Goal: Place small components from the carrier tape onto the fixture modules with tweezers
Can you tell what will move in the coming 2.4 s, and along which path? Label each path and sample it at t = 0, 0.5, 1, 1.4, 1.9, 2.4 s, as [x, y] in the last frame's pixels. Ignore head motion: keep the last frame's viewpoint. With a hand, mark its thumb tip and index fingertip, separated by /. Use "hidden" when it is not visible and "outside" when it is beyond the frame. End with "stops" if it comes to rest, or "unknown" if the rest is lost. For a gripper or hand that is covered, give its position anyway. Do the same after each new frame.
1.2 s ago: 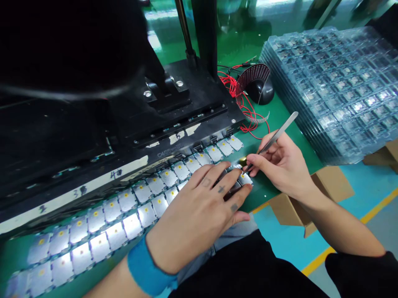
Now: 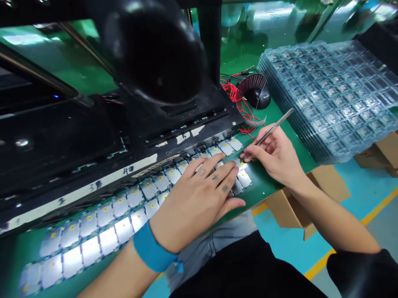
metal tweezers: [267, 134] [268, 135] [271, 133] [274, 137] [259, 144] [258, 144]
left hand: [244, 200]/[238, 169] [246, 200]/[236, 168] [241, 196]/[232, 181] [240, 194]/[232, 180] [239, 191]/[232, 171] [238, 189]/[233, 173]
right hand: [245, 147]/[258, 141] [246, 146]/[258, 141] [249, 142]/[262, 138] [249, 149]/[264, 144] [237, 157]/[250, 150] [237, 159]/[250, 151]

